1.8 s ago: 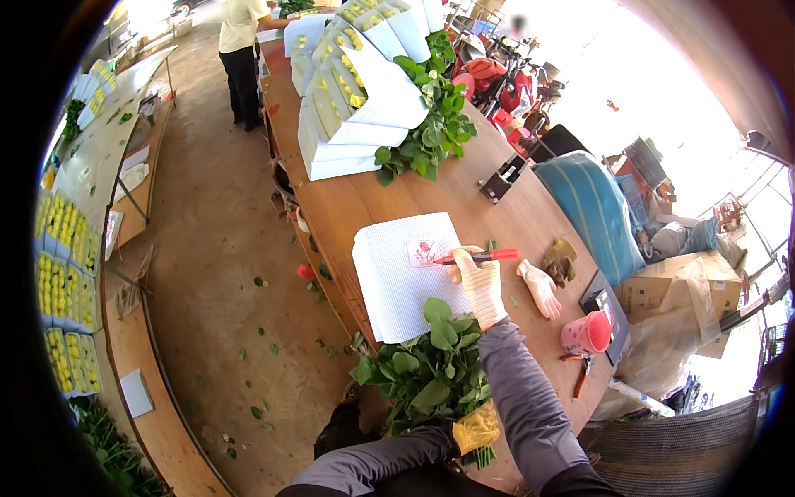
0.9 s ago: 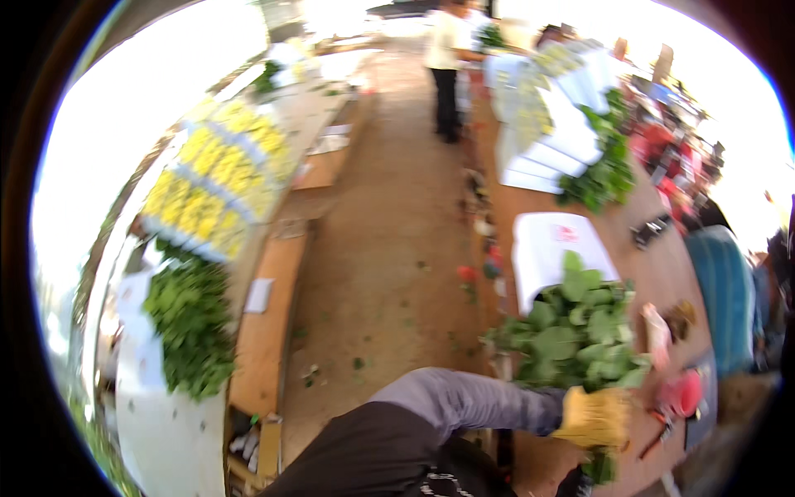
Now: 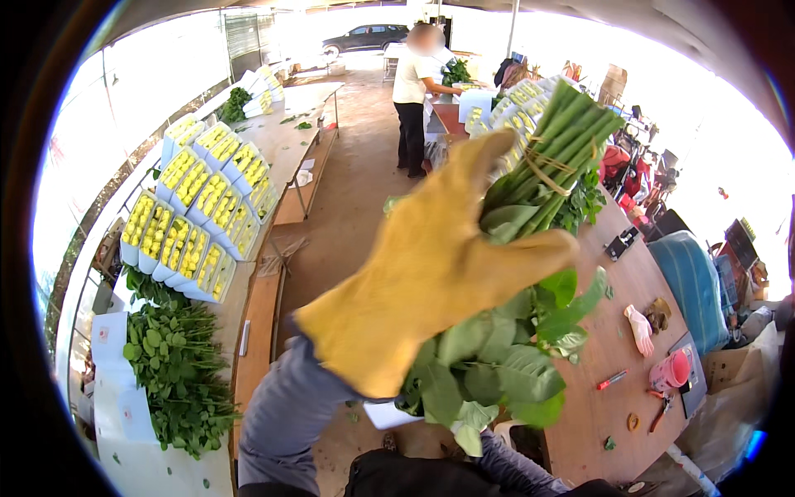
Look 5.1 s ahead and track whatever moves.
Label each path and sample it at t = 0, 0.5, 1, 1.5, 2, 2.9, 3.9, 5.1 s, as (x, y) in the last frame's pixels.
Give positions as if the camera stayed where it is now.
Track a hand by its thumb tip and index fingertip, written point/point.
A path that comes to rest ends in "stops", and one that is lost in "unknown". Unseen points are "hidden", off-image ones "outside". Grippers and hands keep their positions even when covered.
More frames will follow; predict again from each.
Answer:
wrapped rose bouquet: (497, 342) (383, 298) (586, 158) (583, 143) (560, 120) hidden hidden hidden
wrapped rose bouquet: (155, 416) (155, 416) (481, 113) (426, 115) (346, 205) outside outside hidden
left hand: (529, 242)/(490, 139) (335, 303)/(346, 298) (511, 116)/(498, 98) (351, 264)/(344, 270) (322, 327)/(327, 327) (210, 433)/(213, 442) (178, 454)/(185, 459) (242, 482)/(254, 476)
right hand: (448, 387)/(429, 388) (413, 337)/(414, 330) (599, 189)/(586, 176) (588, 161)/(576, 172) (549, 148)/(553, 144) (216, 362)/(217, 367) (158, 428)/(155, 405) (237, 484)/(245, 464)

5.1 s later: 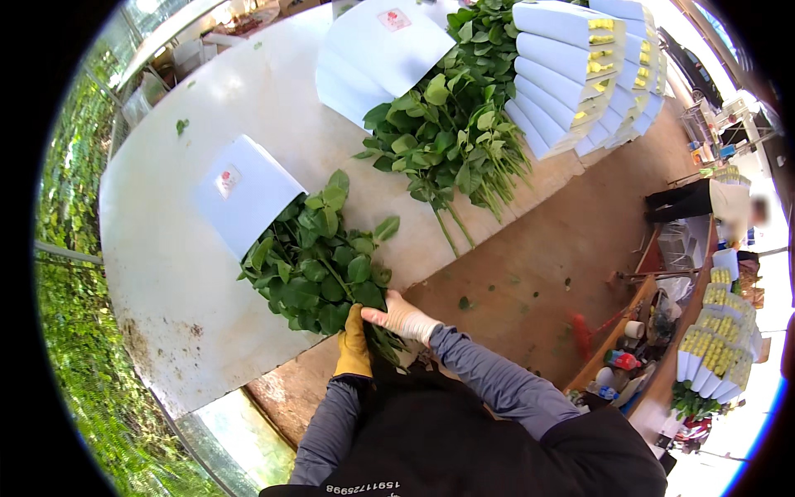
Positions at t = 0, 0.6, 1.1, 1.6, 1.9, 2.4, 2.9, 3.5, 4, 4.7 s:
left hand: (354, 307)/(366, 304) (392, 348)/(395, 326) (388, 350)/(401, 331) (511, 404)/(519, 394) (548, 458)/(552, 451) (584, 473)/(589, 488) (578, 470)/(579, 474) (578, 472)/(579, 472) (586, 476)/(586, 477) outside
right hand: (362, 317)/(376, 291) (394, 360)/(408, 325) (437, 410)/(456, 363) (515, 489)/(536, 480) (569, 480)/(577, 482) (569, 474)/(574, 477) (564, 473)/(567, 479) (565, 473)/(572, 480) (568, 488)/outside outside

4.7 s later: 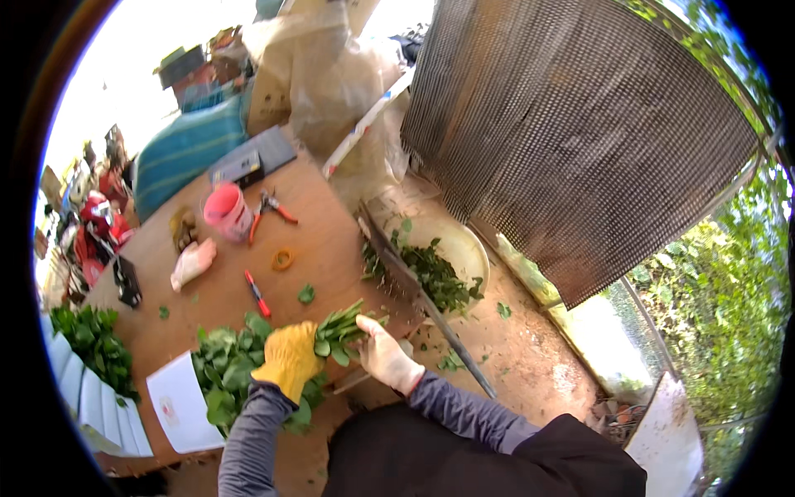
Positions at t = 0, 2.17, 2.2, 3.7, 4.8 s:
lever stem cutter: (410, 283) (422, 249) (422, 249) (394, 278) (394, 278)
rubber band: hidden hidden hidden (287, 261) (324, 261)
left hand: (319, 356)/(309, 338) (341, 272)/(342, 271) (342, 271)/(342, 270) (312, 342)/(311, 342) (313, 338)/(313, 338)
right hand: (357, 322)/(347, 320) (565, 295)/(515, 298) (555, 315)/(516, 309) (293, 271)/(295, 266) (314, 253)/(317, 255)

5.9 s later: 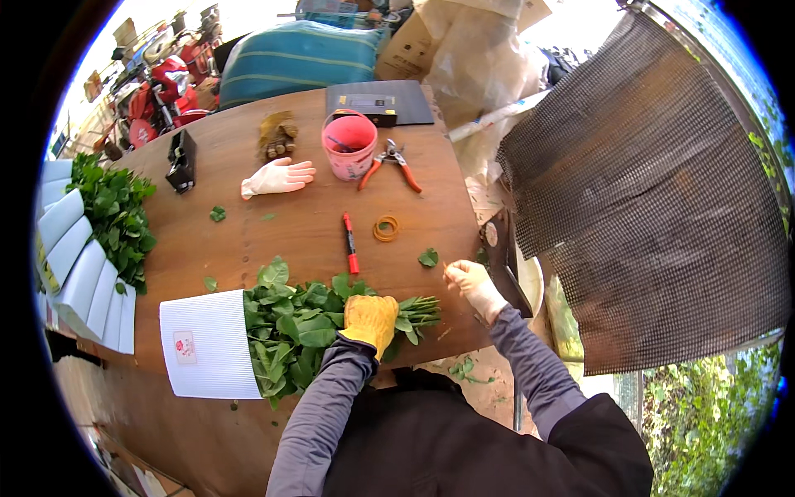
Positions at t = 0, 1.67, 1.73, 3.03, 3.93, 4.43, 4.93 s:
rubber band: (445, 268) (398, 316) (403, 322) (401, 322) (417, 342) (421, 340) (392, 341)
left hand: (384, 319)/(382, 314) (371, 310)/(366, 294) (372, 305)/(367, 291) (357, 314)/(352, 300) (386, 349)/(387, 336) (400, 337)/(397, 337) (371, 324)/(369, 321)
right hand: (445, 268)/(444, 276) (400, 332)/(394, 335) (406, 346)/(405, 346) (423, 336)/(425, 362) (407, 317)/(430, 324) (457, 228)/(445, 235) (355, 242)/(350, 238)

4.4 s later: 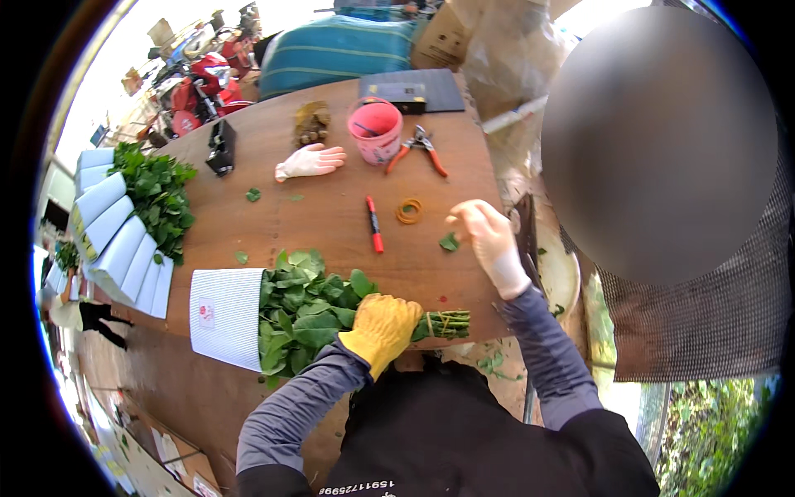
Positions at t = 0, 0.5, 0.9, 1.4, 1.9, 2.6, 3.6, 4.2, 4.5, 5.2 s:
red marker pen: (374, 225) (371, 225) (233, 203) (212, 214) (217, 214) hidden (304, 254) stops
rubber band: (430, 324) (401, 322) (410, 324) hidden hidden hidden hidden hidden hidden hidden
left hand: (408, 319)/(406, 319) (382, 304)/(380, 300) (394, 299)/(392, 299) (413, 296)/(408, 289) (412, 296)/(409, 288) (361, 256)/(356, 252) (176, 330)/(162, 335) (221, 395)/(208, 406) (297, 488)/outside outside
right hand: (466, 211)/(455, 217) (379, 225)/(374, 221) (244, 203)/(245, 201) (219, 223)/(217, 217) (224, 224)/(223, 222) (425, 234)/(412, 222) (194, 278)/(210, 242) (179, 258)/(168, 226) (276, 391)/(274, 378) outside

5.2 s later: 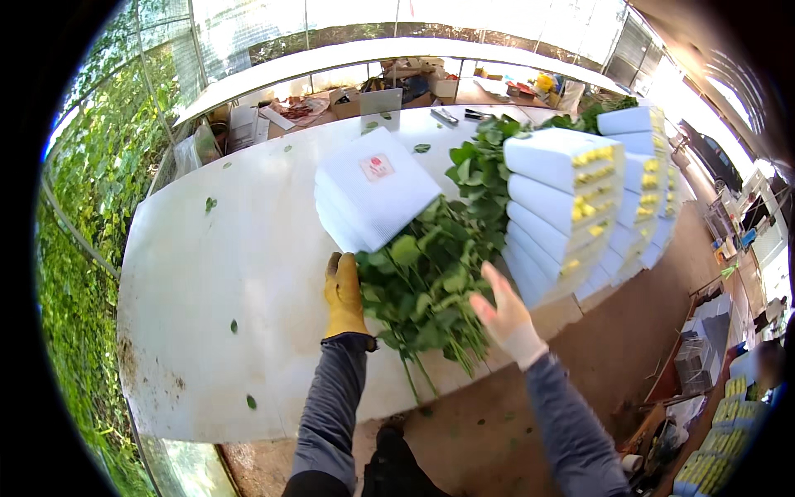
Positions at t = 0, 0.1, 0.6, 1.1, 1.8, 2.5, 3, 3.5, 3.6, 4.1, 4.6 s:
wrapped rose bouquet: (404, 230) (399, 224) (370, 233) (565, 352) outside outside hidden hidden hidden hidden outside
left hand: (344, 256)/(342, 254) (338, 236)/(342, 236) (311, 239)/(335, 228) (486, 289)/(499, 292) outside outside outside unknown
right hand: (472, 300)/(488, 265) (440, 230)/(465, 200) (378, 217)/(398, 185) outside/(636, 491) unknown

